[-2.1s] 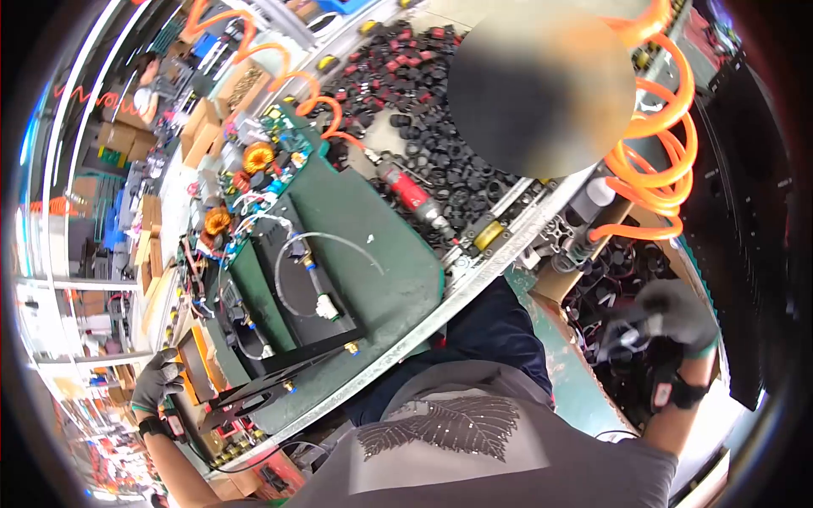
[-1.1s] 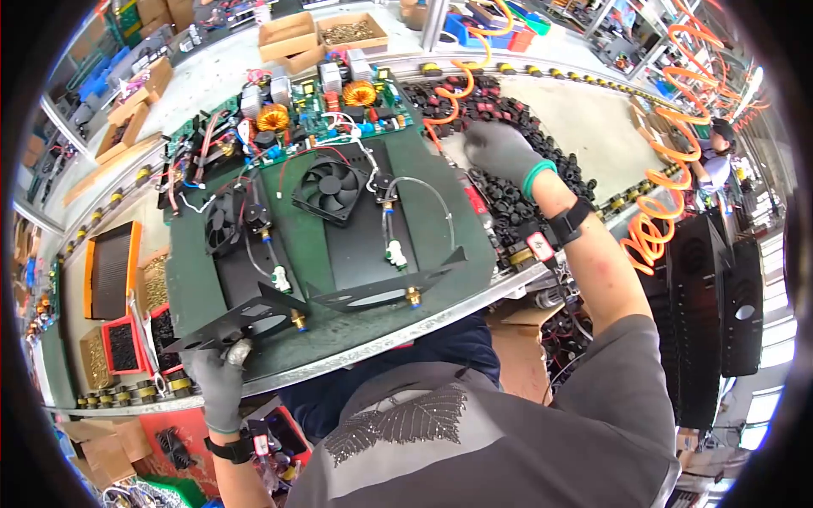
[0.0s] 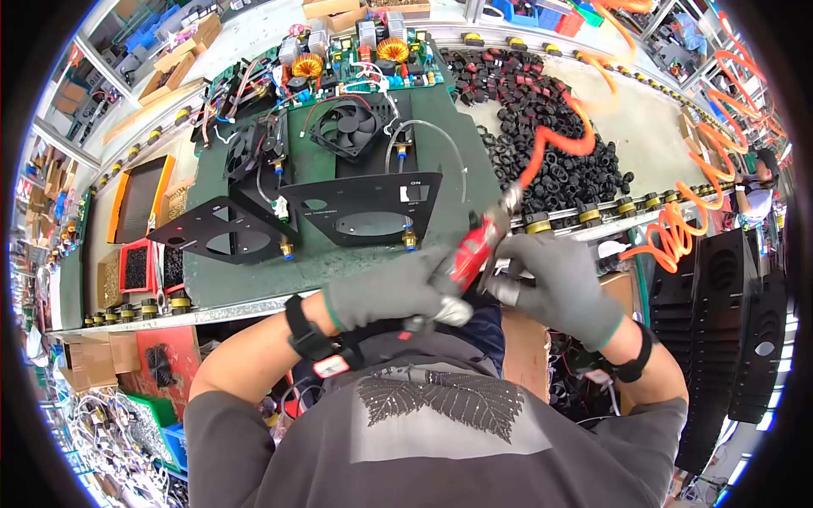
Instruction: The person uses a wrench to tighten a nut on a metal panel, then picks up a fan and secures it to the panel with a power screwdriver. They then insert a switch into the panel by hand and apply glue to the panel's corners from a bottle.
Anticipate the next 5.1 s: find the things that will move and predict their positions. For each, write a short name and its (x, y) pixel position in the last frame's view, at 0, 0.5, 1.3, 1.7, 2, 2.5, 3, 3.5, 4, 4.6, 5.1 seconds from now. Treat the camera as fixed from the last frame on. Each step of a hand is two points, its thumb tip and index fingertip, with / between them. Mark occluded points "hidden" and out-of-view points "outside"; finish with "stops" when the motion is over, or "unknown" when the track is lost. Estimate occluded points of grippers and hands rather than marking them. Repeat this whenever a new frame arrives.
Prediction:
red pneumatic screwdriver: (470, 258) (472, 325) (527, 325) (500, 301) (495, 301) (517, 310) (489, 293) (500, 300) (509, 327) (335, 298) (332, 293)
black bent metal panel: (366, 207) (366, 207) (393, 202) (402, 190) (400, 185) (403, 184) (395, 181) (398, 182) (398, 184) (410, 196) (410, 196)
black bent metal panel: (225, 230) (225, 230) (225, 230) (225, 230) (225, 230) (225, 230) (225, 230) (225, 230) (225, 230) (221, 224) (246, 214)
left hand: (474, 315)/(469, 274) (375, 286)/(373, 257) (456, 225)/(431, 227) (464, 217)/(443, 217) (461, 216)/(442, 213) (461, 218)/(440, 216) (444, 214)/(436, 207) (455, 218)/(440, 211) (445, 225)/(440, 199) (284, 244)/(260, 230) (305, 228)/(290, 224)
right hand: (498, 291)/(499, 251) (499, 370)/(481, 330) (527, 378)/(509, 340) (488, 352)/(502, 336) (483, 344)/(487, 324) (504, 347)/(504, 338) (476, 337)/(489, 328) (493, 345)/(496, 333) (500, 370)/(510, 348) (343, 346)/(353, 330) (334, 340)/(345, 319)

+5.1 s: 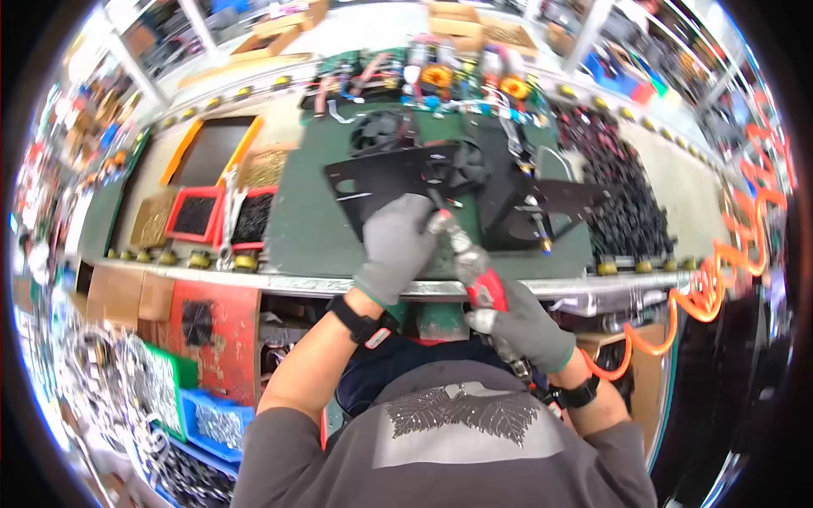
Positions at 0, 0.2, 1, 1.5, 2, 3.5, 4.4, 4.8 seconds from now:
red pneumatic screwdriver: (480, 279) (500, 293) (495, 270) (495, 270) (495, 269) (468, 321) (512, 306) (550, 317)
handful of small black screws: hidden hidden hidden (272, 206) (319, 220) stops
left hand: (447, 218)/(429, 211) (405, 241)/(393, 224) (267, 222)/(266, 211) (283, 209)/(279, 200) (292, 221)/(296, 209) (364, 256)/(372, 240) (212, 329)/(178, 296) (211, 332)/(177, 296)
right hand: (475, 322)/(478, 307) (495, 336)/(494, 290) (509, 303)/(514, 268) (510, 303)/(516, 271) (514, 298)/(515, 267) (472, 360)/(473, 339) (515, 357)/(504, 317) (548, 363)/(542, 323)

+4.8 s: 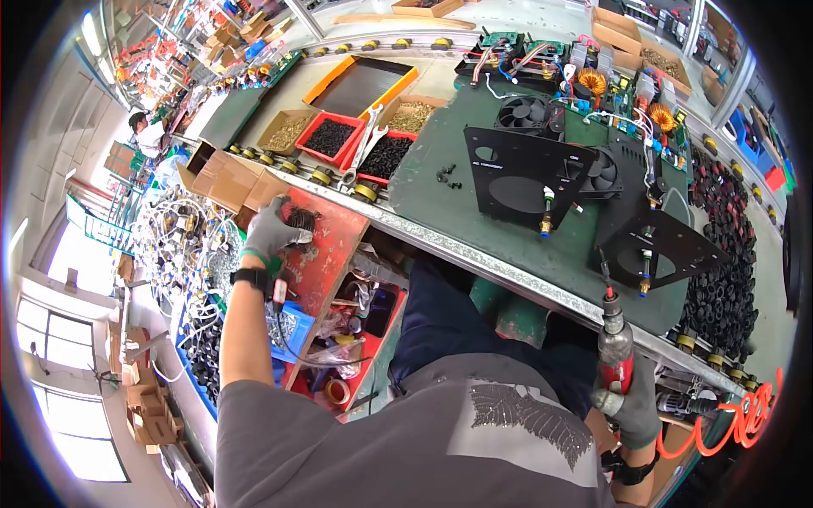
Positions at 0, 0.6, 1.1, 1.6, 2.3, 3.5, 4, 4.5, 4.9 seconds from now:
red pneumatic screwdriver: (616, 357) (652, 391) (660, 381) (670, 377) (684, 381) (686, 381) (687, 385) (698, 382) (699, 385)
black square cooling fan: (598, 173) (598, 173) (598, 173) (598, 173) hidden (693, 250) (674, 268) (673, 278) (662, 268)
black bent metal panel: (654, 251) (654, 251) (654, 251) (654, 251) (654, 251) (685, 277) (689, 294) (692, 301) (694, 277)
black wire fan grille: (300, 225) (639, 280) (651, 269) (655, 267) hidden hidden hidden hidden hidden
left hand: (308, 241)/(288, 199) (629, 269)/(641, 256) (640, 276)/(644, 265) (648, 261)/(631, 206) (612, 162)/(612, 140) (706, 261)/(712, 242) (668, 256)/(692, 250) (680, 259)/(687, 257) (674, 278)/(681, 267)
right hand: (592, 401)/(606, 360) (625, 424)/(635, 407) (639, 408)/(643, 404) (660, 407)/(646, 407) (669, 408)/(666, 399) (676, 404)/(666, 393) (666, 411)/(670, 406) (675, 407)/(679, 387) (678, 414)/(681, 401)

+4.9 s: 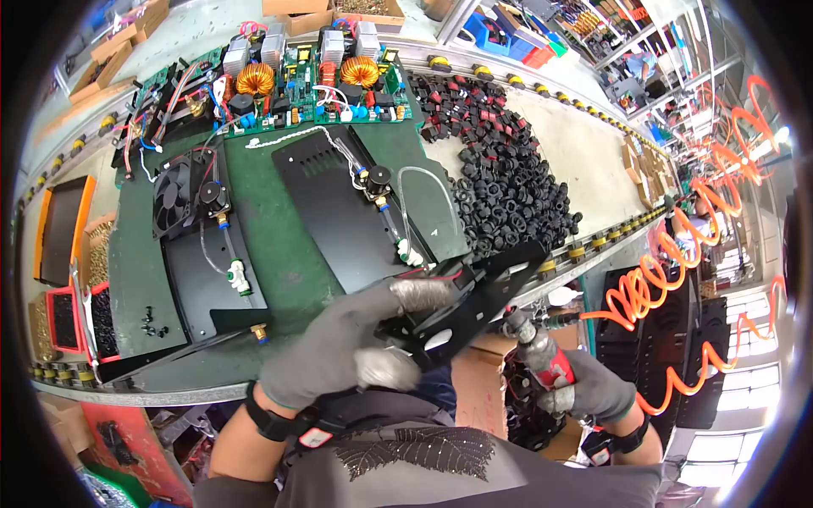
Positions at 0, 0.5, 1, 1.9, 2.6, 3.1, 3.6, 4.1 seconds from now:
red pneumatic screwdriver: (546, 359) (529, 385) (361, 425) (360, 426) (433, 408) (425, 410) (454, 417) (542, 317)
black square cooling fan: (419, 320) (417, 307) (412, 302) (412, 302) hidden hidden hidden hidden
black bent metal panel: (473, 309) (465, 298) (445, 296) (445, 296) (445, 296) (445, 296) (445, 296) (427, 274)
black wire fan grille: hidden hidden hidden (443, 303) (443, 303) (443, 303) (443, 303) (431, 291)
left hand: (437, 380)/(446, 302) (446, 347)/(439, 285) (141, 336)/(129, 326) (225, 384)/(244, 366) (306, 356)/(323, 332) (291, 351)/(311, 328) (320, 366)/(323, 325) (427, 330)/(402, 284)
right hand: (539, 405)/(534, 381) (528, 427)/(525, 411) (385, 468)/(350, 424) (383, 467)/(357, 436) (444, 445)/(420, 423) (437, 450)/(425, 431) (463, 455)/(450, 431) (525, 357)/(512, 328)

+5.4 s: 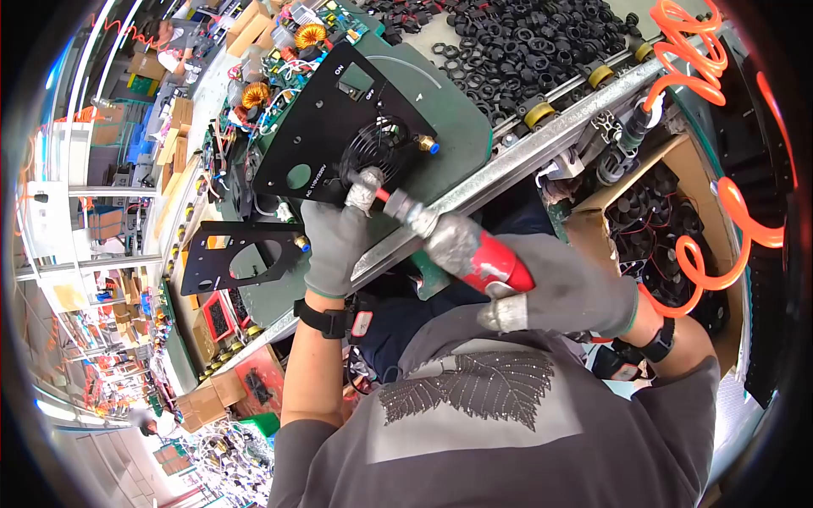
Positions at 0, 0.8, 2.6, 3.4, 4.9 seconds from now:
red pneumatic screwdriver: (479, 257) (435, 266) (396, 300) (438, 283) (474, 288)
left hand: (374, 179)/(368, 164) (376, 181)/(365, 163) (313, 268)/(323, 256) (327, 232)/(351, 227) (281, 284)/(271, 275)
right hand: (487, 320)/(484, 289) (432, 320)/(458, 319) (410, 342)/(409, 310) (448, 321)/(455, 308) (475, 327)/(478, 303)

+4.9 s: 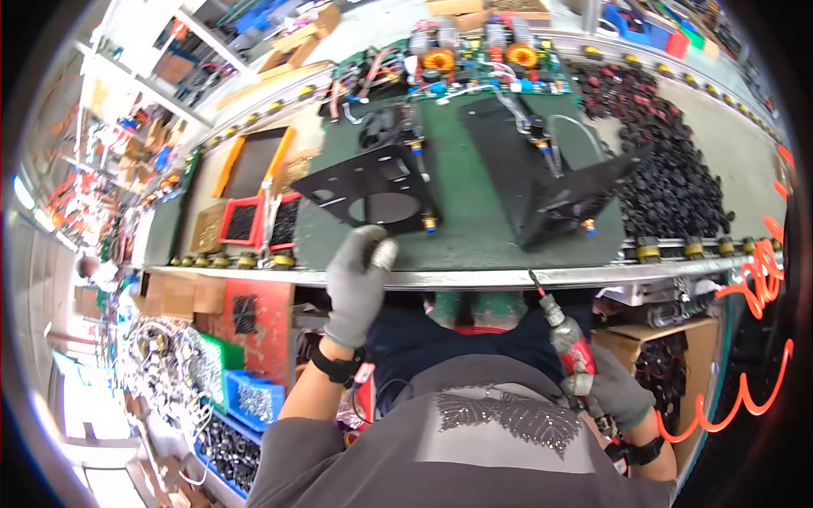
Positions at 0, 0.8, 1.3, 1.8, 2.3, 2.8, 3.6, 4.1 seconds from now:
red pneumatic screwdriver: (573, 352) (482, 320) (523, 321) (623, 320) (627, 308) (627, 302) (563, 332) (437, 304)
black bent metal panel: (574, 199) (574, 199) (574, 199) (578, 183) (579, 182) (573, 186) (568, 199) (568, 199)
left hand: (391, 248)/(384, 233) (386, 250)/(404, 253) (449, 246)/(462, 244) (547, 240)/(546, 191) (561, 247)/(555, 199) (570, 249)/(546, 205) (419, 264)/(406, 235) (341, 223)/(333, 220)
right hand: (565, 381)/(563, 364) (486, 358)/(492, 344) (523, 357)/(523, 349) (610, 353)/(615, 349) (618, 339)/(620, 339) (619, 330)/(618, 335) (560, 369)/(557, 350) (438, 344)/(440, 329)

